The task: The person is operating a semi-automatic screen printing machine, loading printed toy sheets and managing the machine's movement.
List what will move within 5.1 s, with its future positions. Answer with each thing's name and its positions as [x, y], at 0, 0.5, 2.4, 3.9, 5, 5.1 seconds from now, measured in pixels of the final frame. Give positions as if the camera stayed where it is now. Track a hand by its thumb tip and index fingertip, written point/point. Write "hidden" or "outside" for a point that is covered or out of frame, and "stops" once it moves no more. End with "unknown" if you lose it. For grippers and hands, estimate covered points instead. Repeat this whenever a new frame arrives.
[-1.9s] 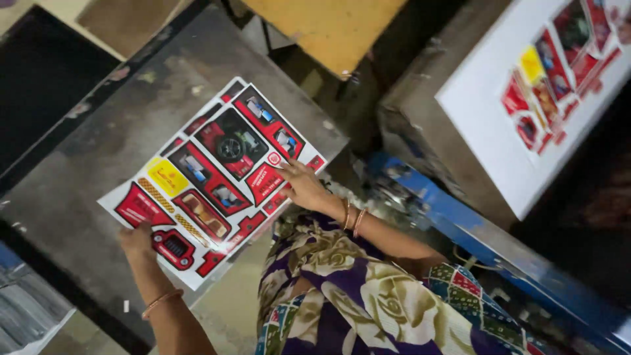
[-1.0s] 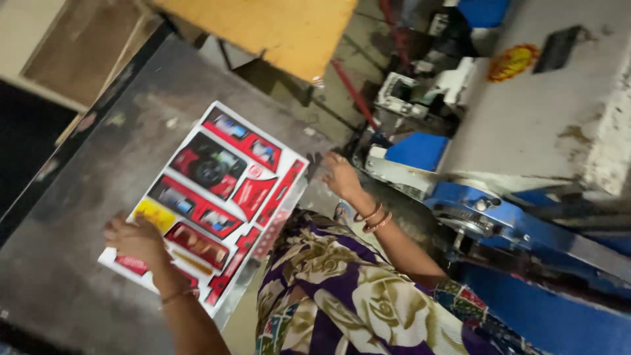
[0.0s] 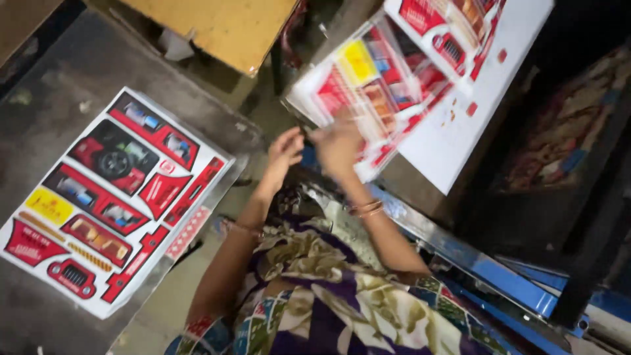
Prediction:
red toy car sticker sheet: [367, 99] [77, 213] [130, 227] hidden hidden hidden
red toy car sticker sheet: hidden [402, 63] [433, 99] [123, 236] stops
red toy car sticker sheet: hidden hidden hidden hidden [349, 134] [305, 129]
left hand: [296, 142]/[296, 134] [32, 248]/[20, 249] [295, 156]/[295, 148] [54, 226]/[39, 222] [285, 179]/[285, 169] [231, 176]/[232, 174]
right hand: [320, 136]/[333, 129] [190, 199]/[184, 176] [362, 127]/[391, 113] [259, 202]/[265, 182] [285, 203]/[307, 166] [262, 225]/[270, 189]

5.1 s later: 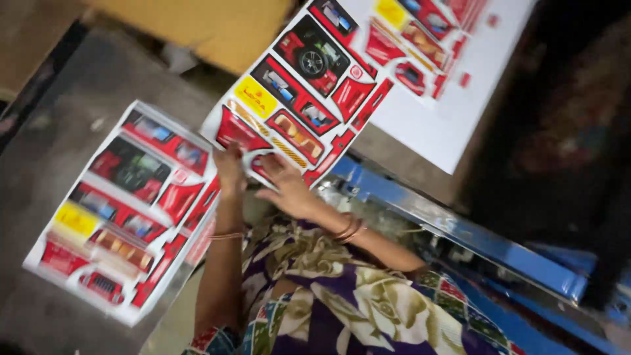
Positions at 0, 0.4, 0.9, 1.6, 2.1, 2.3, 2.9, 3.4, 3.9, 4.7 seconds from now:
red toy car sticker sheet: [299, 91] [139, 230] [153, 211] [164, 233] [164, 233] [164, 233] hidden hidden hidden hidden
red toy car sticker sheet: [429, 25] [429, 25] hidden hidden [542, 97] [437, 108] [148, 253] [149, 251] [138, 260] [138, 260]
red toy car sticker sheet: hidden hidden hidden hidden hidden hidden [437, 148] hidden hidden [449, 118]
left hand: [233, 154]/[234, 151] [68, 264]/[62, 264] [63, 242]/[67, 239] [283, 182]/[281, 169] [328, 177]/[327, 165] [328, 177]/[326, 164] [90, 291]/[86, 291] [65, 271]/[69, 267] [173, 212]/[156, 202] [320, 191]/[319, 178]
right hand: [264, 192]/[268, 155] [219, 226]/[210, 196] [258, 178]/[252, 150] [387, 197]/[383, 196] [519, 111]/[519, 108] [355, 153]/[383, 126] [221, 246]/[213, 219] [249, 224]/[242, 185] [316, 222]/[314, 208] [387, 145]/[413, 130]

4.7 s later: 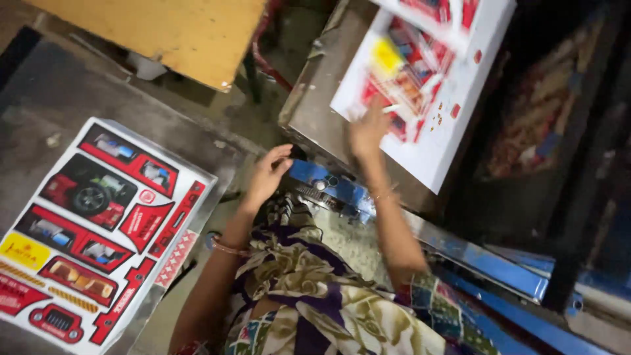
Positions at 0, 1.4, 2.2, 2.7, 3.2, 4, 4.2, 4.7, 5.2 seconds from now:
red toy car sticker sheet: [406, 71] [124, 229] [98, 239] [98, 239] hidden hidden hidden hidden hidden
red toy car sticker sheet: hidden hidden hidden [254, 96] [96, 276] stops
red toy car sticker sheet: hidden hidden hidden [398, 56] [398, 56] hidden hidden hidden [251, 143]
left hand: [285, 155]/[284, 143] [10, 257]/[7, 257] [253, 177]/[250, 164] [225, 160]/[228, 165] [26, 319]/[20, 316] [26, 265]/[13, 266] [133, 223]/[118, 217] [283, 190]/[278, 177] [195, 189]/[189, 187]
right hand: [352, 111]/[377, 95] [231, 203]/[225, 167] [592, 139]/[564, 135] [241, 213]/[246, 178] [189, 250]/[181, 229] [243, 221]/[240, 196] [292, 214]/[292, 202] [551, 149]/[538, 146] [240, 235]/[239, 211]

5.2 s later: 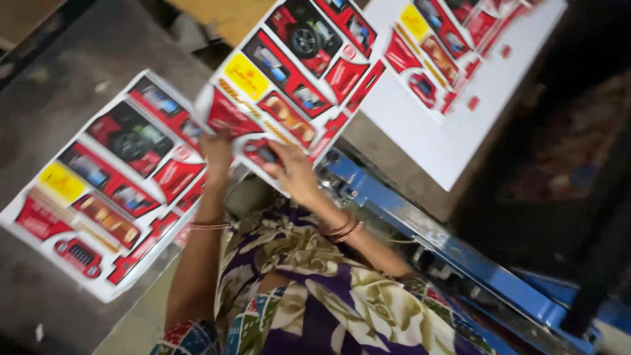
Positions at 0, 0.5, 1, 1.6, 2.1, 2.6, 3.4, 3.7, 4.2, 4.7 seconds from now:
red toy car sticker sheet: [294, 84] [146, 186] [159, 174] [138, 182] [138, 182] [138, 182] hidden hidden hidden hidden
red toy car sticker sheet: [454, 35] [454, 35] hidden hidden [550, 116] [213, 126] [99, 216] [93, 227] stops
red toy car sticker sheet: hidden hidden hidden hidden hidden [447, 71] hidden hidden hidden [414, 119]
left hand: [226, 130]/[220, 128] [55, 213]/[44, 213] [52, 188]/[59, 184] [246, 154]/[240, 140] [328, 156]/[327, 145] [160, 154]/[154, 151] [59, 200]/[64, 196] [52, 198]/[46, 196] [274, 168]/[271, 153] [318, 169]/[315, 155]
right hand: [267, 166]/[271, 143] [224, 196]/[215, 165] [265, 162]/[262, 125] [408, 185]/[403, 187] [487, 137]/[505, 129] [273, 163]/[276, 146] [255, 179]/[262, 143] [263, 184]/[266, 150] [589, 228]/[580, 213] [370, 144]/[385, 135]

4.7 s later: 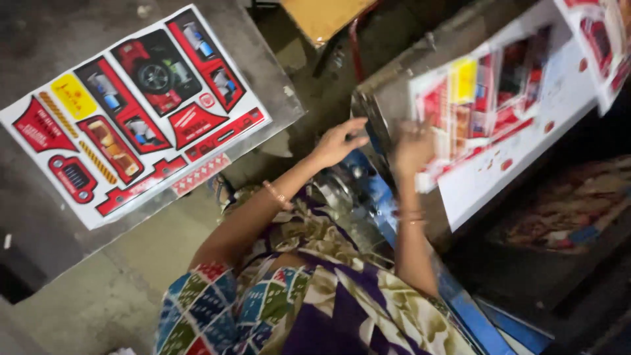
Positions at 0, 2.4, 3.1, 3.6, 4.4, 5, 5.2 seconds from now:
red toy car sticker sheet: [478, 106] [166, 138] hidden hidden hidden hidden hidden
red toy car sticker sheet: hidden [543, 135] [139, 137] [163, 139] [142, 149] stops
red toy car sticker sheet: hidden hidden [481, 143] hidden hidden [461, 163] [355, 141]
left hand: [360, 135]/[360, 121] [363, 163]/[370, 145] [44, 148]/[40, 140] [42, 129]/[47, 120] [225, 138]/[222, 121] [357, 165]/[360, 158] [272, 127]/[271, 126]
right hand: [410, 127]/[426, 123] [492, 158]/[505, 153] [214, 177]/[213, 154] [270, 153]/[278, 119] [534, 279]/[519, 267] [369, 169]/[392, 155] [306, 177]/[315, 156]

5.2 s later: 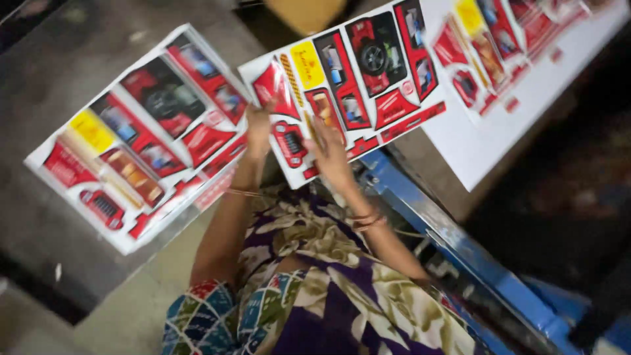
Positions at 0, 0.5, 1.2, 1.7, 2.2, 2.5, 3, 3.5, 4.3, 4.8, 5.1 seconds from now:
red toy car sticker sheet: [345, 91] [130, 169] [138, 164] [138, 164] [138, 164] [138, 164] hidden hidden hidden hidden hidden
red toy car sticker sheet: [503, 39] [503, 39] hidden hidden [500, 132] [308, 124] [130, 183] [135, 174] [178, 202] stops
red toy car sticker sheet: hidden hidden hidden hidden hidden [476, 141] [476, 141] hidden hidden [374, 132] [190, 159]
left hand: [269, 105]/[268, 105] [78, 178]/[64, 178] [61, 147]/[49, 138] [265, 125]/[262, 107] [319, 157]/[322, 146] [226, 134]/[221, 131] [58, 199]/[46, 196] [59, 162]/[62, 156] [296, 157]/[297, 142] [301, 142]/[303, 136] [125, 165]/[116, 162]
right hand: [306, 142]/[312, 121] [228, 184]/[223, 150] [272, 156]/[276, 126] [538, 228]/[527, 225] [399, 135]/[433, 130] [271, 175]/[283, 148] [225, 191]/[226, 156] [270, 167]/[277, 138] [598, 255]/[568, 247] [312, 159]/[341, 132] [246, 188]/[248, 168]

